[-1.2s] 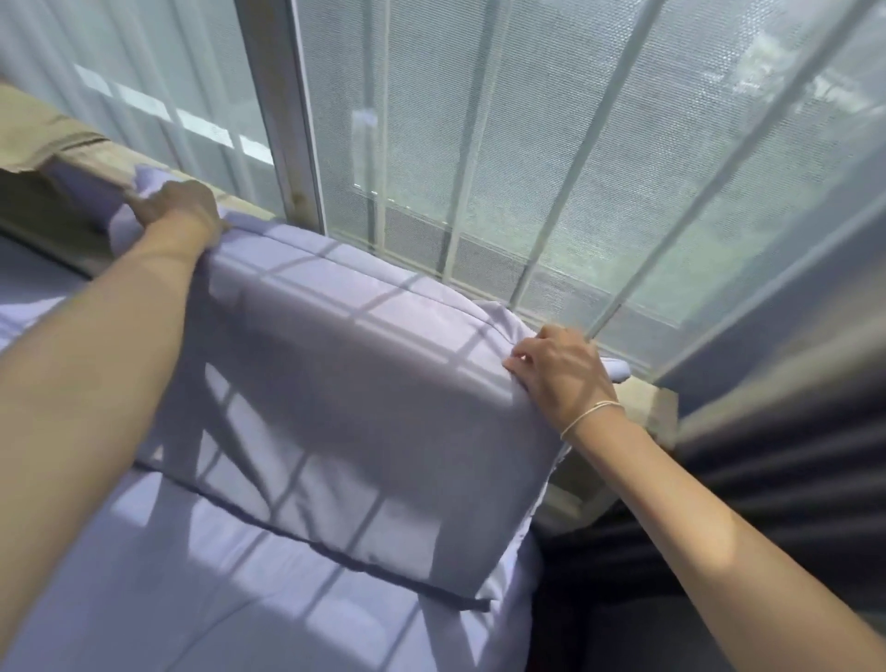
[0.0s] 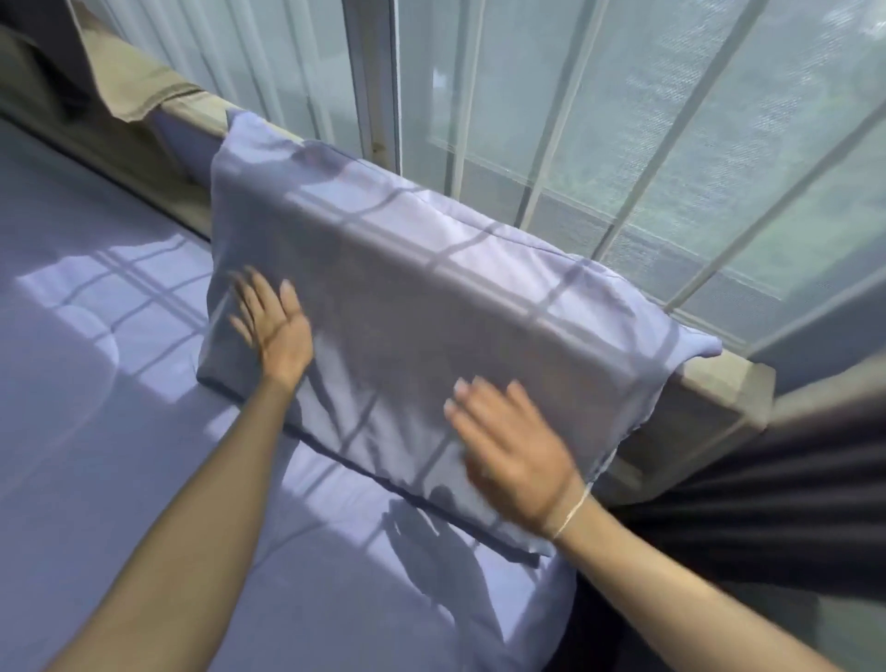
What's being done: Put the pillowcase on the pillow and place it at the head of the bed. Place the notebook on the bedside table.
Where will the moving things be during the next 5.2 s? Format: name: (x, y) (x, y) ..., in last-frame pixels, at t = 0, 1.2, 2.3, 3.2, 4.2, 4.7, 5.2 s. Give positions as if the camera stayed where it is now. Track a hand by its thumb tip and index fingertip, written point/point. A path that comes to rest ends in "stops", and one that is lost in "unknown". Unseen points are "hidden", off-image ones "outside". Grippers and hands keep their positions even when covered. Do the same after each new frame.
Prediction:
left hand: (281, 286)/(243, 274) (364, 217)/(351, 181) (270, 304)/(231, 248) (666, 536)/(634, 439) outside outside outside
right hand: (473, 435)/(460, 397) (494, 311)/(528, 268) (523, 355)/(546, 322) outside outside outside outside

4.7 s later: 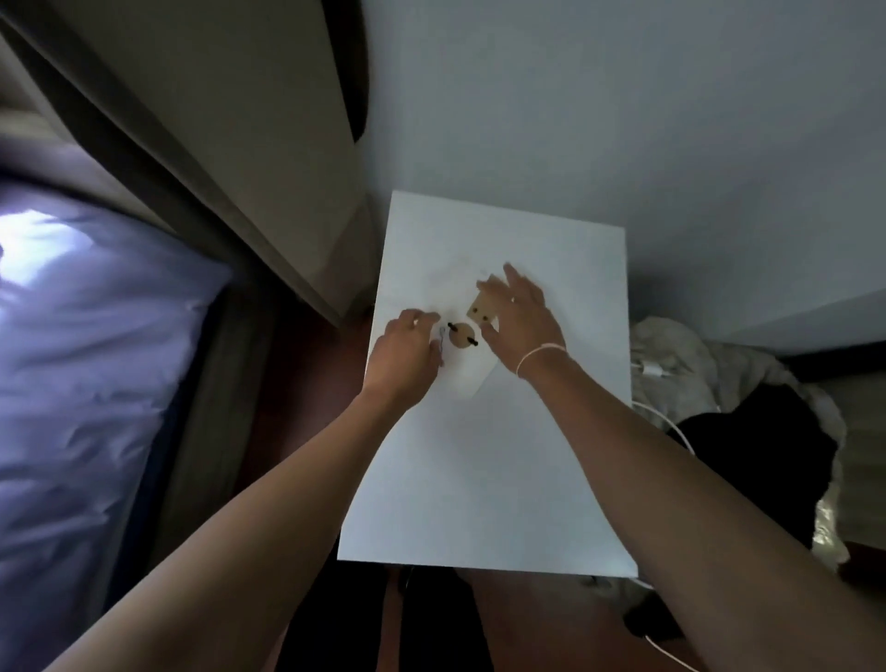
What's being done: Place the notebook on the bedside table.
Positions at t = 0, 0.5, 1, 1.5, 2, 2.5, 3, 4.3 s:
white notebook-style picture frame with stand: (467, 334) (466, 341) (471, 293) (467, 265) (483, 274) (478, 269) (472, 228) (475, 204)
left hand: (434, 338)/(434, 312) (441, 347)/(434, 318) (458, 290)/(412, 251) (443, 242)/(427, 185) (485, 219)/(467, 171) (465, 265)/(464, 252) (455, 221)/(438, 213) (437, 224)/(436, 218)
right hand: (488, 318)/(484, 280) (494, 294)/(482, 297) (519, 295)/(504, 287) (489, 301)/(490, 271) (503, 282)/(497, 278) (483, 263)/(490, 277) (535, 279)/(512, 260) (490, 241)/(498, 225)

